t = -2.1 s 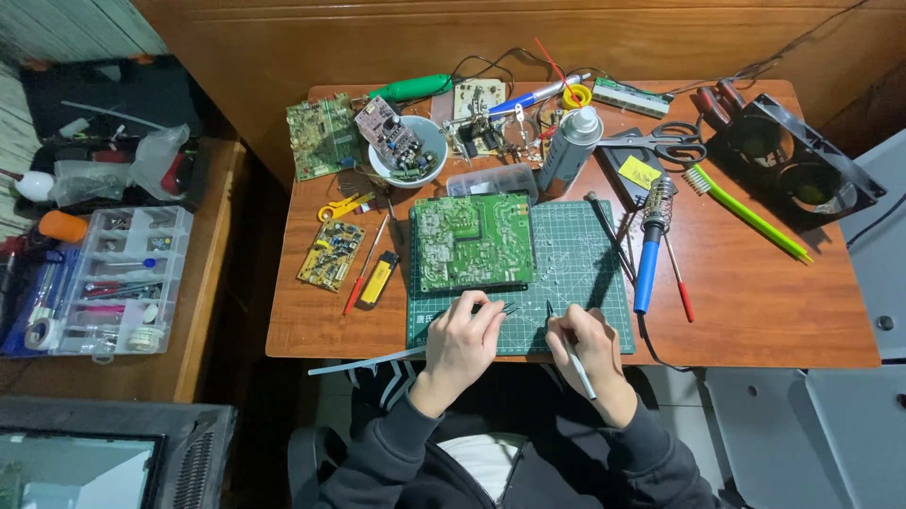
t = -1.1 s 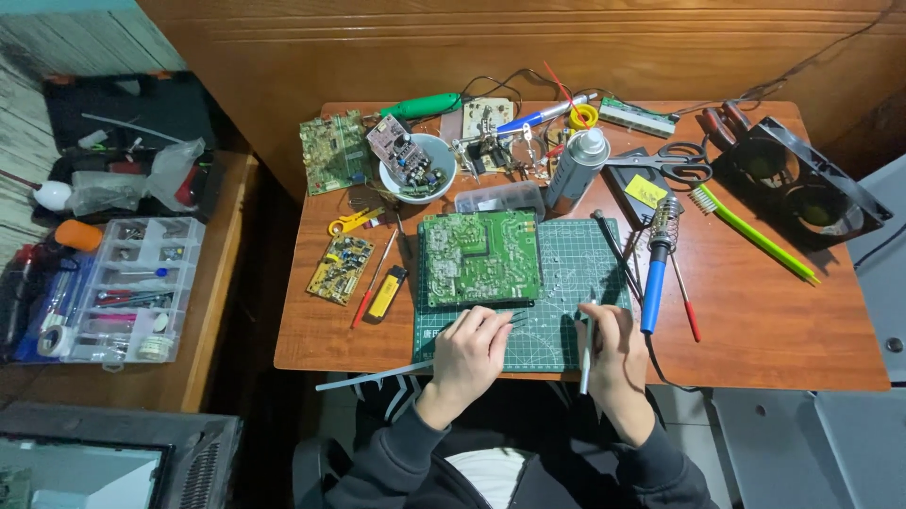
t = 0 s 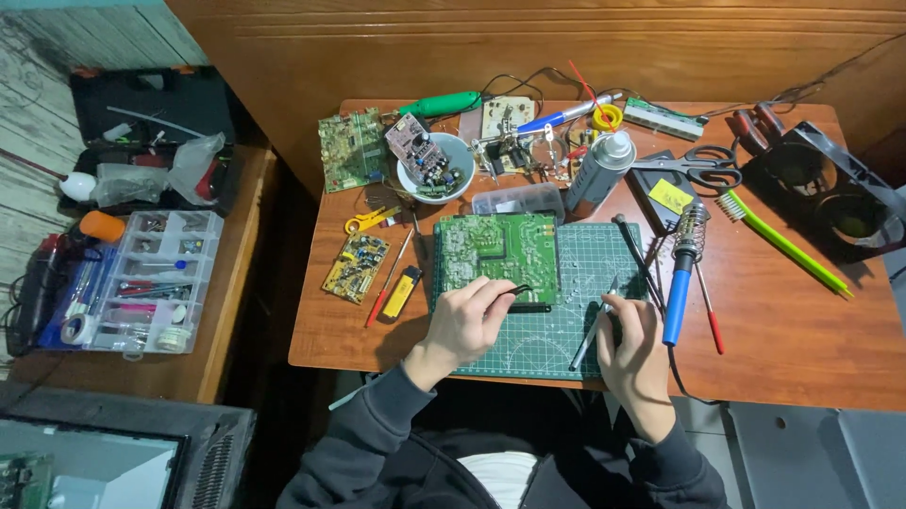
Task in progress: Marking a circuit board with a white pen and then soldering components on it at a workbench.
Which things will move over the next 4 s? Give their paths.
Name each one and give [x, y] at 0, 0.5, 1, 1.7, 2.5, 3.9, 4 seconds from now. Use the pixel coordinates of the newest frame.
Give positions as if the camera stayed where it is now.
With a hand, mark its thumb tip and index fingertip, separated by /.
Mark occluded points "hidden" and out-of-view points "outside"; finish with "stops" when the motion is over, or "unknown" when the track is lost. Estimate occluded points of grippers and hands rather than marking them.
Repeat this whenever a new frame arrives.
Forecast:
black curved tweezers: [515, 290] [497, 309] [512, 316] [536, 303] [497, 269] [507, 184] [505, 183]
blue-handled soldering iron: [679, 290] [679, 290] [679, 290] [679, 290] [672, 312] [612, 272] [615, 263]
translucent white glue stick: [348, 397] [365, 389] [449, 303] stops
left hand: [512, 295]/[517, 294] [490, 314]/[479, 312] [510, 321]/[498, 323] [530, 306]/[530, 301] [502, 275]/[499, 264] [501, 189]/[499, 186] [499, 191]/[497, 188]
right hand: [606, 316]/[602, 298] [604, 316]/[602, 299] [599, 315]/[599, 300] [634, 299]/[680, 288] [659, 298]/[666, 277] [608, 259]/[592, 239] [606, 250]/[588, 235]

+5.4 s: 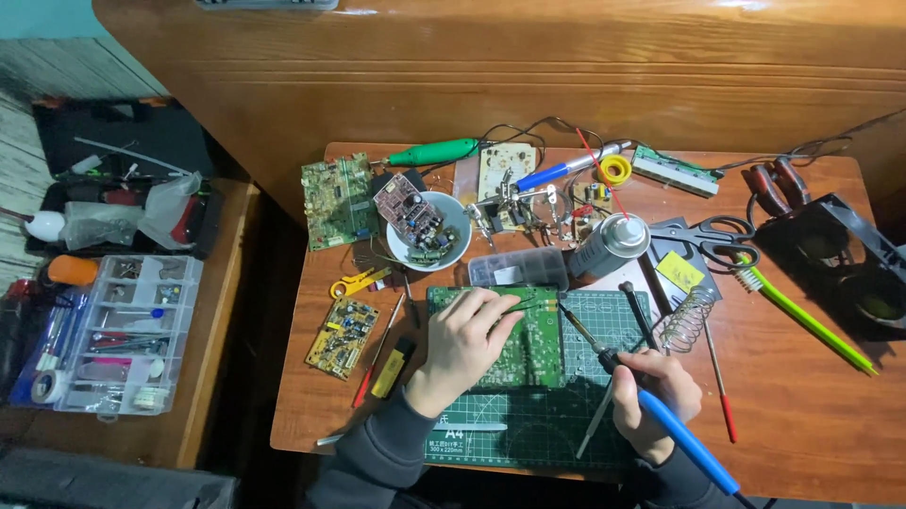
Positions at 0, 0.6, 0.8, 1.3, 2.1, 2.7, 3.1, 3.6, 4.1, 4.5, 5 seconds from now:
black curved tweezers: [517, 305] [523, 304] [521, 303] [497, 293] [495, 291] [489, 297] [491, 300] [489, 308] [502, 329] stops
blue-handled soldering iron: [648, 400] [649, 394] [647, 398] [628, 398] [619, 397] [626, 398] [630, 400] [643, 401] [646, 409] stops
left hand: [519, 311]/[515, 301] [519, 311]/[518, 301] [517, 311]/[514, 299] [493, 302]/[490, 291] [491, 305]/[492, 292] [495, 307]/[471, 312] [508, 313]/[480, 305] [513, 322]/[477, 316] [520, 330]/[484, 330] stops
right hand: [623, 367]/[623, 358] [625, 362]/[626, 361] [621, 364]/[624, 372] [599, 364]/[605, 366] [592, 364]/[600, 369] [598, 365]/[606, 369] [603, 364]/[609, 368] [616, 366]/[617, 368] [623, 369]/[625, 385] [625, 367]/[636, 396] [623, 371]/[627, 389]

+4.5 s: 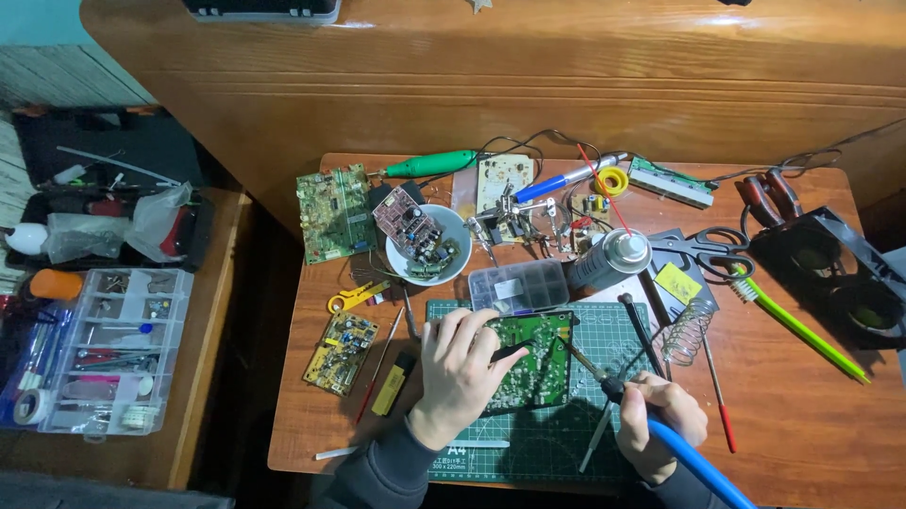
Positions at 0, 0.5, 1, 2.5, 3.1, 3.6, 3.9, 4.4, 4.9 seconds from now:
blue-handled soldering iron: [654, 427] [652, 429] [643, 428] stops
right hand: [630, 384]/[641, 413] [629, 389]/[632, 407] [620, 387]/[623, 405] [618, 387]/[620, 401] [617, 390]/[617, 399] [605, 392]/[608, 394] stops

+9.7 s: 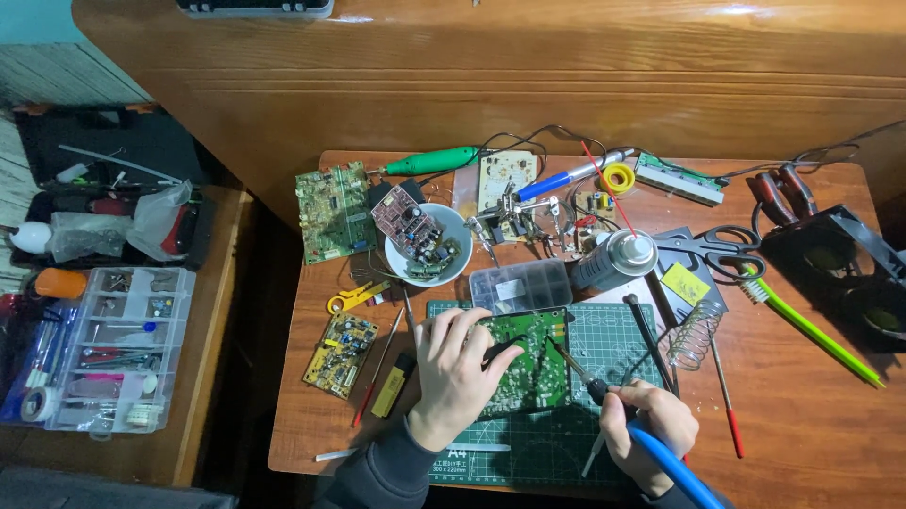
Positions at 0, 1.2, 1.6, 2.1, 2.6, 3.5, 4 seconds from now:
right hand: [610, 393]/[613, 400] [618, 396]/[629, 412] [608, 395]/[622, 410] [615, 397]/[627, 414] [604, 398]/[616, 409] stops

